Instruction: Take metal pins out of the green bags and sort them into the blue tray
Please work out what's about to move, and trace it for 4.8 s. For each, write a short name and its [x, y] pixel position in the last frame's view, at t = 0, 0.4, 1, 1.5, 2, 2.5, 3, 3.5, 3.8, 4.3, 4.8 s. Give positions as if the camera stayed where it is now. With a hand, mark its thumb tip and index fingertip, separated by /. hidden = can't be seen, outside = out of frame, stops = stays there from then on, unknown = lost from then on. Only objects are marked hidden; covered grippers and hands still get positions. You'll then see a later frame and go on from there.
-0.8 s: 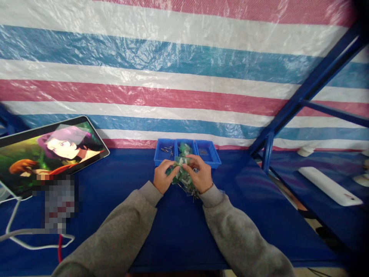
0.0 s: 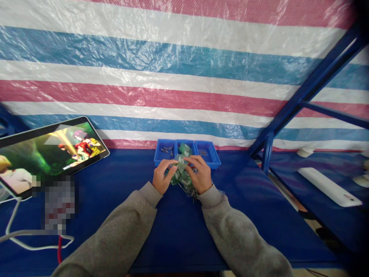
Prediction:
right hand: [187, 166]/[183, 160] [186, 165]/[184, 161] [191, 163]/[187, 156] [189, 165]/[182, 161] [184, 166]/[183, 164] [191, 163]/[186, 161] [183, 166]/[183, 163] [180, 169]/[179, 169] [182, 167]/[184, 173] [183, 167]/[182, 168] [187, 165]/[183, 159]

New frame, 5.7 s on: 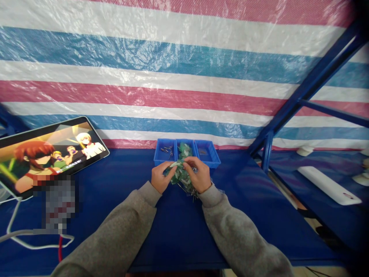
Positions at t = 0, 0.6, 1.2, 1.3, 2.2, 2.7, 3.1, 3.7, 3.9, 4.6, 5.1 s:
small green plastic bag: [179, 164] [180, 159] [180, 166] [180, 165] [179, 169] [179, 165] [179, 163] [178, 165] [180, 165] [185, 150] [185, 150]
left hand: [176, 169]/[177, 166] [176, 171]/[179, 164] [176, 169]/[177, 164] [177, 170]/[177, 164] [178, 171]/[180, 166] [176, 169]/[176, 171] [175, 168]/[172, 166] [171, 170]/[176, 162] [173, 168]/[175, 164] [167, 165]/[169, 162] [165, 165]/[169, 165]
right hand: [185, 164]/[184, 162] [185, 164]/[186, 157] [181, 167]/[182, 165] [181, 167]/[182, 165] [185, 163]/[186, 168] [181, 167]/[182, 170] [185, 165]/[184, 156] [186, 165]/[182, 163] [185, 165]/[183, 161] [191, 159]/[196, 148] [179, 183]/[182, 184]

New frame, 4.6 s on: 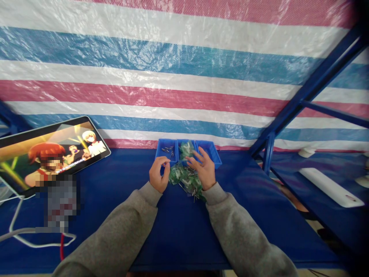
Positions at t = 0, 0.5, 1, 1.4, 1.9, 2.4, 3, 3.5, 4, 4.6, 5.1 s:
left hand: [169, 165]/[170, 162] [167, 164]/[170, 164] [168, 165]/[171, 166] [168, 165]/[172, 165] [178, 169]/[179, 167] [178, 168]/[178, 168] [175, 166]/[176, 167] [175, 168]/[175, 174] [175, 167]/[177, 166] [177, 169]/[179, 165] [177, 168]/[179, 168]
right hand: [192, 159]/[198, 148] [181, 183]/[183, 183] [181, 185]/[183, 185] [184, 169]/[185, 171] [188, 162]/[190, 167] [185, 163]/[186, 170] [184, 165]/[183, 170] [183, 166]/[182, 167] [184, 164]/[184, 172] [186, 162]/[185, 170] [188, 161]/[186, 169]

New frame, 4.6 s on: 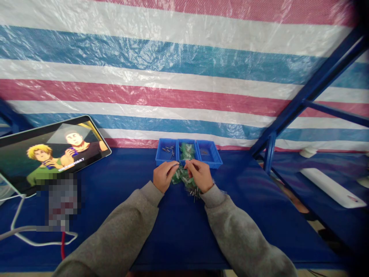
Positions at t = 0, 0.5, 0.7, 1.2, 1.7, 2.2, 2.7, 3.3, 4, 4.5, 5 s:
right hand: [187, 162]/[186, 170] [188, 161]/[186, 169] [188, 161]/[186, 169] [186, 163]/[184, 165] [183, 166]/[183, 166] [186, 163]/[185, 169] [184, 166]/[183, 168] [185, 164]/[183, 167] [188, 162]/[185, 165] [181, 169]/[180, 170] [185, 165]/[183, 168]

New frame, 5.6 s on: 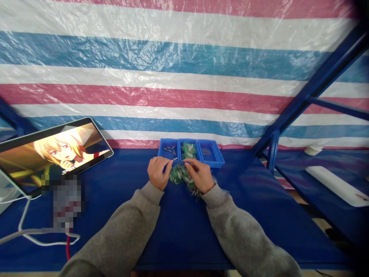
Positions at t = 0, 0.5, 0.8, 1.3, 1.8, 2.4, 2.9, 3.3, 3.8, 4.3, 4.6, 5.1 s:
pile of green bags and pins: [187, 178] [193, 180] [195, 182] [191, 179] [191, 178] [190, 178] [190, 178] [190, 179] [187, 181] stops
left hand: [173, 162]/[173, 161] [188, 188]/[190, 171] [191, 200]/[192, 172] [191, 199]/[190, 172] [188, 189]/[189, 172] [187, 188]/[188, 173] [187, 189]/[188, 171] [185, 180]/[186, 170] [176, 166]/[179, 165] [175, 163]/[178, 161] stops
right hand: [187, 164]/[183, 163] [200, 194]/[203, 171] [198, 196]/[204, 172] [191, 186]/[199, 169] [190, 184]/[199, 167] [190, 185]/[196, 170] [191, 186]/[198, 169] [193, 186]/[197, 172] [194, 172]/[192, 173] [190, 170]/[184, 168] [187, 169]/[184, 169] [186, 168]/[185, 168]

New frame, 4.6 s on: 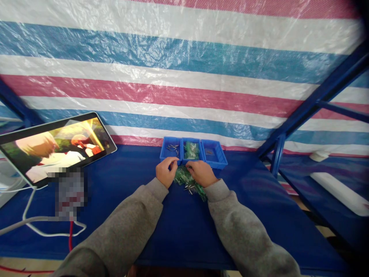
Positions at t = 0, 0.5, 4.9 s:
right hand: [190, 168]/[187, 168] [188, 167]/[187, 167] [195, 160]/[193, 159]

